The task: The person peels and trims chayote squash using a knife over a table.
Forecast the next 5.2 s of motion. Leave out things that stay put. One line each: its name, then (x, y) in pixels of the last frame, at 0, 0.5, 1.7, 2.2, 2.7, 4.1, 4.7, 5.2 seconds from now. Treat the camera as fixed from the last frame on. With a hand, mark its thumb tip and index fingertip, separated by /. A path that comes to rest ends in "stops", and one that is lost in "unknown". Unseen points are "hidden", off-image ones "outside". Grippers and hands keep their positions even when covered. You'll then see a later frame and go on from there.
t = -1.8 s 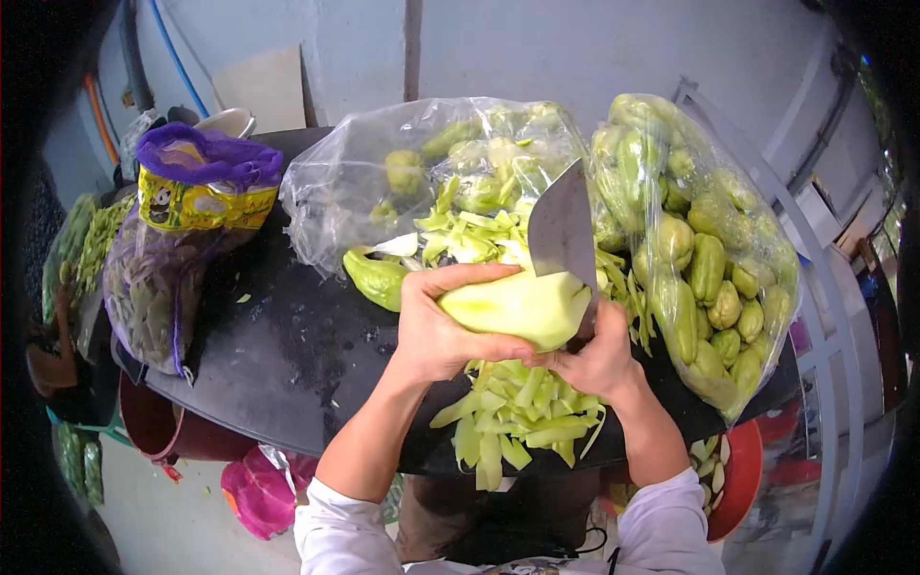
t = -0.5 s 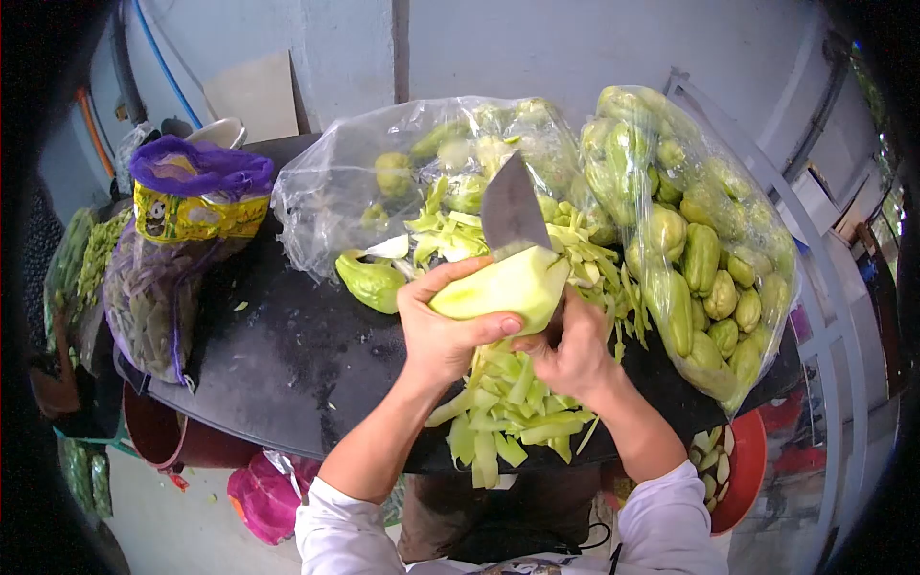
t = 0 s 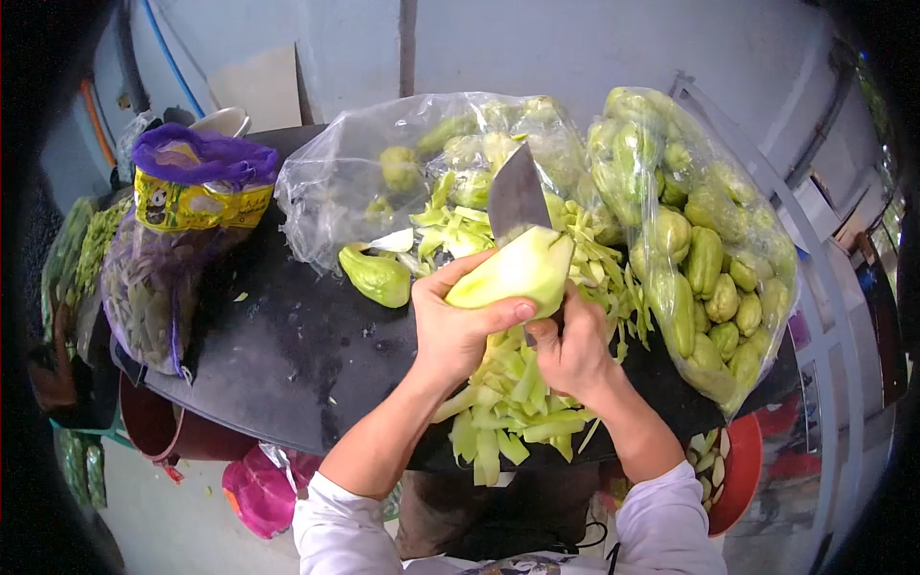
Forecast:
large knife with red handle: (519, 204) (474, 243) (458, 361) (462, 367) (458, 373) (498, 300) (494, 259) (510, 243)
peeled chayote half: (515, 273) (497, 300) (422, 355) (429, 353) (431, 348) (388, 235) (410, 221) (435, 219)
peeled chayote half: hidden hidden hidden hidden (405, 369) (391, 420) stops
left hand: (525, 300)/(497, 252) (386, 256)/(322, 211) (441, 282)/(433, 275) (425, 292)/(424, 289) (430, 298)/(428, 310) (348, 227)/(385, 212) (362, 201)/(409, 185) (380, 199)/(435, 184)
right hand: (515, 320)/(541, 289) (505, 339)/(521, 309) (452, 386)/(479, 363) (455, 389)/(483, 370) (450, 390)/(488, 386) (550, 328)/(560, 320) (526, 311)/(540, 312) (525, 301)/(535, 295)

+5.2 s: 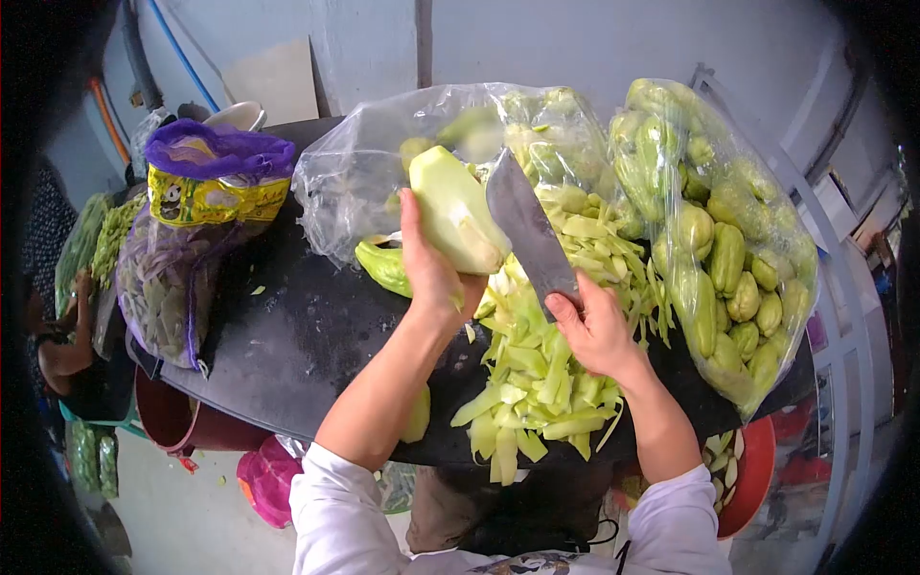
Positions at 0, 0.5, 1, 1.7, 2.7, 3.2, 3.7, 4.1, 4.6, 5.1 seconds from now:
large knife with red handle: (533, 237) (532, 228) (531, 220) (515, 220) (436, 292) (432, 303) (425, 282) (424, 283) (421, 276) (481, 266)
peeled chayote half: (457, 213) (478, 232) (488, 247) (480, 249) (391, 240) (386, 245) (436, 249) (431, 252) (427, 246) (396, 244)
left hand: (399, 192)/(457, 177) (418, 213)/(474, 195) (436, 221)/(490, 208) (422, 223)/(484, 204) (328, 250)/(385, 203) (321, 257)/(367, 202) (395, 252)/(449, 224) (378, 249)/(425, 213) (379, 244)/(424, 214) (321, 222)/(399, 198)
right hand: (548, 297)/(558, 291) (539, 303)/(540, 293) (534, 300)/(533, 290) (531, 293)/(537, 285) (518, 332)/(520, 320) (500, 331)/(513, 332) (491, 315)/(510, 315) (500, 322)/(507, 320) (499, 323)/(501, 312) (516, 329)/(515, 338)

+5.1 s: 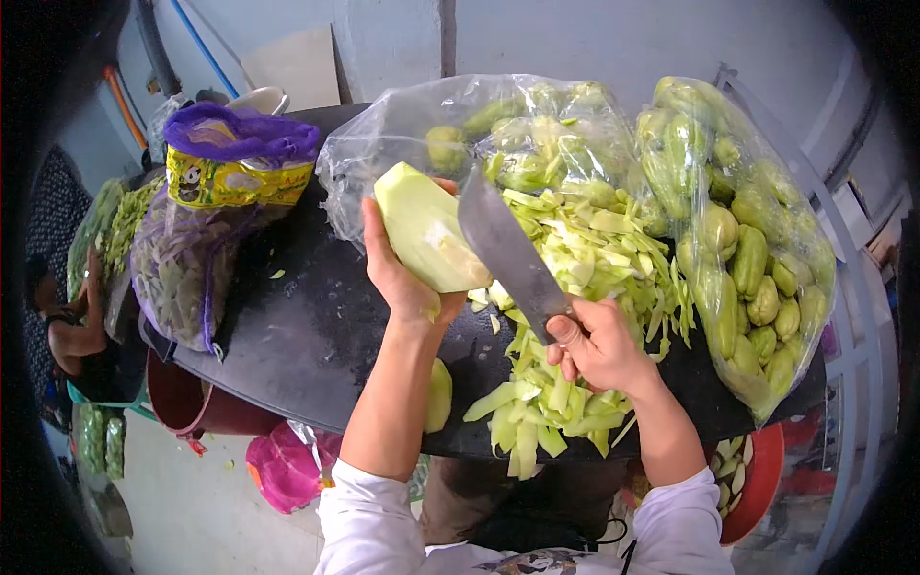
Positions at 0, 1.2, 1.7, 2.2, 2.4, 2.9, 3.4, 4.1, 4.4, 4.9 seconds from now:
large knife with red handle: (513, 256) (531, 231) (523, 225) (519, 222) (522, 221) (518, 225) (519, 229) (546, 217) (549, 219) (446, 286)
peeled chayote half: (428, 230) (472, 246) (483, 256) (489, 262) (492, 258) (494, 267) (496, 272) (468, 234) (444, 232) (426, 235)
left hand: (351, 205)/(432, 183) (404, 207)/(474, 189) (417, 208)/(493, 195) (441, 205)/(502, 201) (441, 205)/(504, 203) (433, 219)/(513, 217) (491, 219)/(523, 217) (452, 193)/(477, 205) (373, 199)/(441, 191) (337, 236)/(411, 202)
right hand: (546, 321)/(544, 330) (544, 313)/(542, 313) (542, 308)/(544, 310) (538, 310)/(546, 327) (526, 311)/(534, 321) (526, 321)/(527, 316) (525, 320)/(529, 310) (547, 300)/(555, 289) (574, 281)/(586, 281) (536, 324)/(537, 313)

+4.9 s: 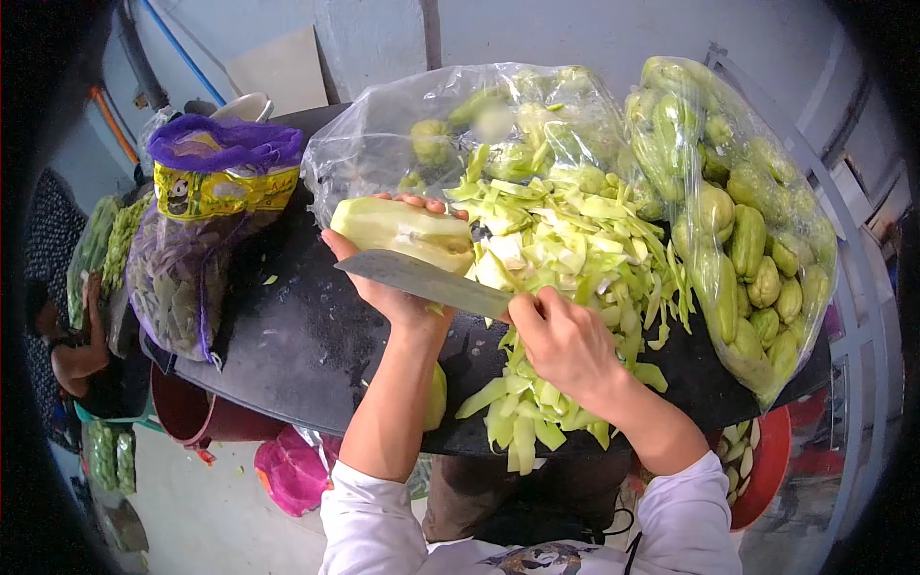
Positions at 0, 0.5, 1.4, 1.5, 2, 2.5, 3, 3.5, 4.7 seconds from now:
large knife with red handle: (431, 283) (430, 270) (428, 264) (427, 262) (429, 256) (431, 248) (444, 238) (476, 231) (490, 221)
peeled chayote half: (405, 233) (423, 232) (433, 234) (431, 233) (447, 232) (446, 230) (448, 232) (445, 242) (444, 240)
left hand: (317, 240)/(388, 200) (339, 231)/(414, 197) (361, 229)/(431, 201) (357, 235)/(424, 203) (378, 226)/(443, 199) (400, 239)/(445, 202) (415, 224)/(463, 197) (427, 228)/(471, 195) (386, 225)/(442, 194)
right hand: (525, 317)/(525, 305) (521, 310)/(523, 305) (516, 310)/(519, 302) (513, 311)/(518, 303) (518, 309)/(518, 297) (520, 318)/(518, 299) (516, 309)/(520, 292) (526, 306)/(523, 275) (518, 304)/(521, 299)

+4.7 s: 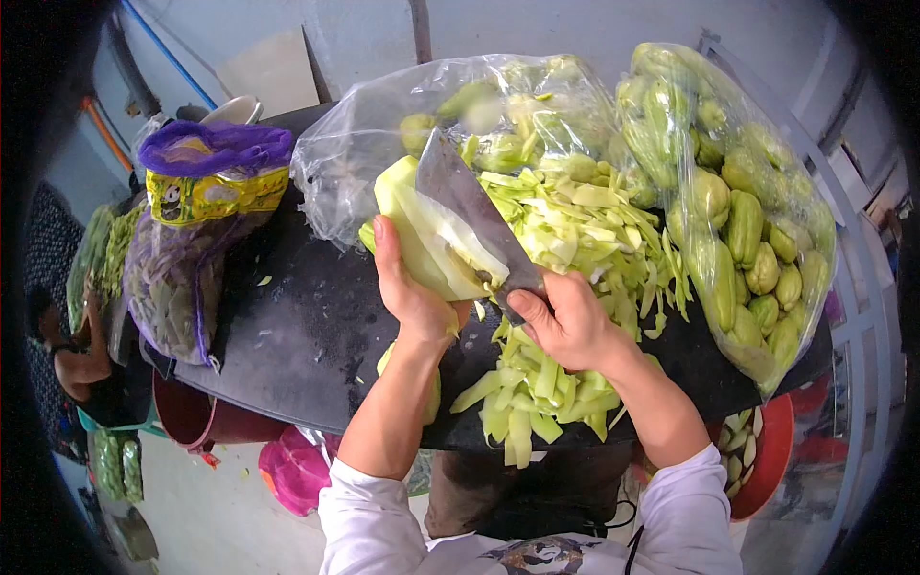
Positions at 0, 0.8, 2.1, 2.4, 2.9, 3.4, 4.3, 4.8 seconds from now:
large knife with red handle: (476, 213) (478, 200) (496, 189) (505, 188) (541, 183) (518, 195) (503, 220) (498, 218)
peeled chayote half: (428, 234) (447, 246) (464, 228) (455, 206) (419, 198) (414, 221) (425, 232) (432, 238)
left hand: (369, 221)/(426, 188) (388, 224)/(455, 190) (430, 207)/(452, 188) (452, 200)/(448, 186) (423, 197)/(421, 173) (361, 195)/(420, 168) (356, 219)/(416, 183) (372, 222)/(433, 191)
right hand: (507, 296)/(511, 291) (506, 299)/(507, 284) (506, 288)/(504, 282) (523, 276)/(521, 293) (573, 269)/(560, 295) (533, 273)/(545, 270) (526, 300)/(533, 287) (520, 300)/(525, 287)

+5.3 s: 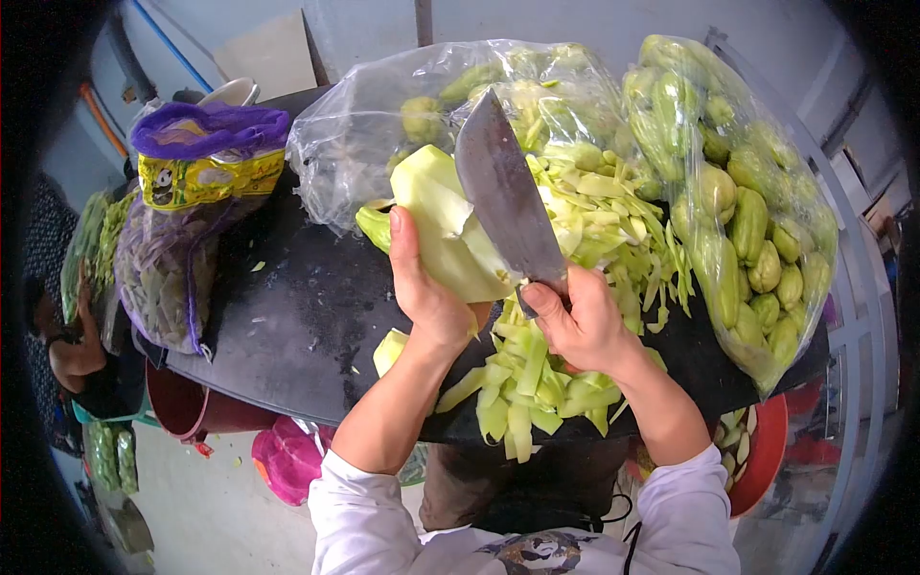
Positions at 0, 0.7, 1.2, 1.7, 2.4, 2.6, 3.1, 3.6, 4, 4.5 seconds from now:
large knife with red handle: (510, 194) (550, 175) (530, 191) (521, 196) (512, 195) (518, 191) (513, 192) (510, 190) (509, 190) (587, 165)
peeled chayote half: (446, 226) (448, 223) (446, 226) (461, 236) (458, 237) (466, 240) (472, 242) (476, 244) (476, 232) (475, 226)
left hand: (381, 214)/(451, 177) (363, 207)/(466, 176) (377, 212)/(449, 169) (401, 217)/(462, 189) (400, 231)/(464, 184) (409, 226)/(475, 183) (430, 219)/(493, 184) (436, 213)/(488, 184) (444, 206)/(476, 182) (423, 179)/(481, 183)
right hand: (522, 290)/(527, 289) (557, 281)/(556, 272) (540, 292)/(544, 282) (535, 297)/(542, 275) (520, 304)/(518, 289) (525, 296)/(522, 288) (523, 296)/(525, 283) (520, 295)/(526, 270) (518, 284)/(527, 275) (584, 255)/(575, 265)

